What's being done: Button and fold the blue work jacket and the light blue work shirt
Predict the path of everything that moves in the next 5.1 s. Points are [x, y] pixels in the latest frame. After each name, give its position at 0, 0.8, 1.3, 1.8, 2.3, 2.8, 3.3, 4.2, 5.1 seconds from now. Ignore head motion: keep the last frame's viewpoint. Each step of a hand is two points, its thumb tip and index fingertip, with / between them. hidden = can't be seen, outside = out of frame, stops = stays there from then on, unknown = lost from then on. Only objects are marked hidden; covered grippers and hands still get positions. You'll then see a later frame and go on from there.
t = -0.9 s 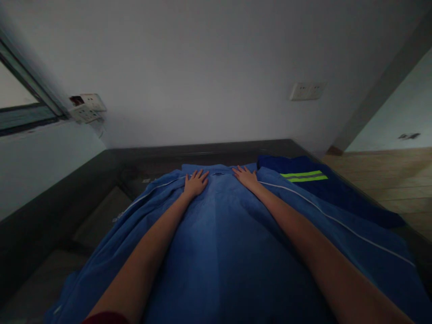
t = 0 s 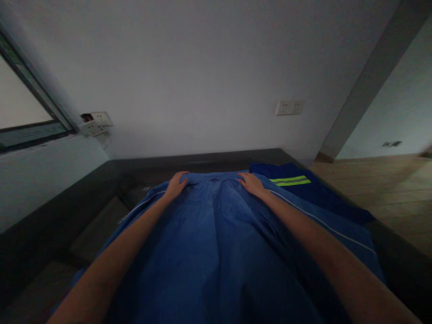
light blue work shirt: [219, 241] [232, 284] [229, 286] [222, 288] [224, 250] [208, 258] [205, 276] [222, 290] [227, 278]
left hand: [186, 179]/[188, 173] [83, 312]/[91, 297] unknown
right hand: [239, 180]/[238, 175] [354, 234]/[354, 227] unknown

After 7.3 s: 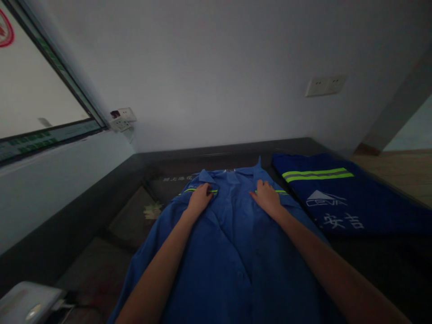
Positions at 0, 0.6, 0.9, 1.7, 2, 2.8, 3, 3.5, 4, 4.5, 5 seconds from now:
light blue work shirt: [233, 245] [231, 243] [234, 248] [235, 248] [236, 248] [236, 246] [237, 246] [238, 253] stops
left hand: [210, 194]/[212, 190] [207, 202]/[206, 201] [236, 200]/[233, 203] [237, 201]/[238, 196] [238, 199]/[239, 196] [239, 198]/[237, 197] [239, 196]/[238, 198] [238, 195]/[238, 194] stops
right hand: [252, 192]/[257, 187] [257, 193]/[262, 188] [261, 192]/[260, 189] [237, 191]/[238, 193] [243, 193]/[242, 196] [243, 191]/[242, 194] [243, 191]/[242, 194] [244, 188]/[244, 192] [243, 190]/[243, 192] [243, 189]/[242, 191] [246, 191]/[240, 189]

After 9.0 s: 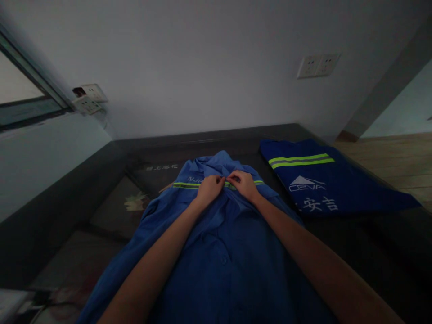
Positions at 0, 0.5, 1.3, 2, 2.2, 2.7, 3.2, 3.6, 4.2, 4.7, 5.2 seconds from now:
left hand: [224, 178]/[223, 186] [224, 176]/[223, 184] [227, 181]/[225, 183] [227, 183]/[225, 185] [226, 181]/[224, 183] [223, 179]/[225, 178] [223, 178]/[223, 176] [224, 179]/[225, 176] [222, 180]/[224, 177] [222, 179]/[224, 176] [219, 171]/[221, 168]
right hand: [227, 178]/[228, 181] [228, 175]/[229, 178] [228, 174]/[232, 178] [227, 175]/[232, 178] [227, 174]/[232, 178] [229, 173]/[231, 175] [227, 177]/[230, 178] [227, 177]/[231, 178] [229, 173]/[232, 178] [226, 176]/[228, 180] [227, 189]/[226, 188]

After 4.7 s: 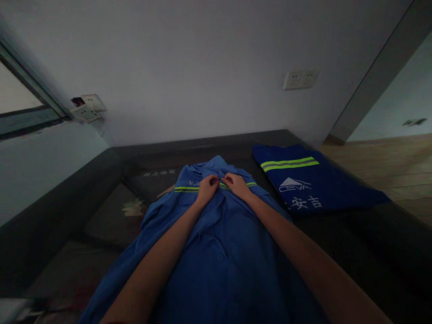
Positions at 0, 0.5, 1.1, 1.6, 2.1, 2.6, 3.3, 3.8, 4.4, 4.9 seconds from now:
light blue work shirt: [218, 241] [220, 238] [217, 244] [221, 251] [220, 240] stops
left hand: [218, 182]/[219, 180] [215, 175]/[217, 172] [210, 221]/[209, 213] [231, 227]/[232, 224] [223, 204]/[224, 199] [226, 204]/[224, 202] [224, 199]/[224, 200] [226, 200]/[225, 203] [226, 198]/[225, 199] [228, 198]/[226, 199]
right hand: [222, 179]/[224, 183] [223, 191]/[222, 191] [225, 203]/[226, 201] [234, 192]/[234, 190] [228, 193]/[231, 192] [235, 191]/[232, 188] [231, 196]/[227, 194] [232, 192]/[230, 191] [230, 193]/[228, 194] [231, 188]/[234, 193]

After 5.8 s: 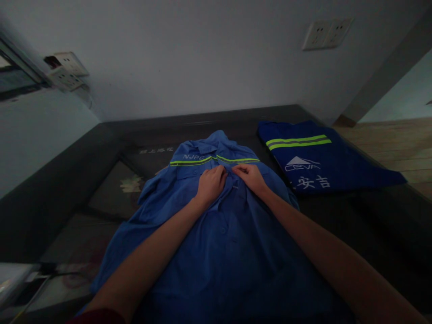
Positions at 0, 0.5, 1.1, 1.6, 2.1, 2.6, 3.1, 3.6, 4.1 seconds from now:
left hand: [226, 175]/[225, 175] [226, 175]/[225, 176] [226, 174]/[225, 176] [224, 175]/[226, 175] [223, 175]/[223, 168] [224, 172]/[216, 176] [223, 175]/[216, 175] [221, 173]/[221, 169] [224, 170]/[221, 176]

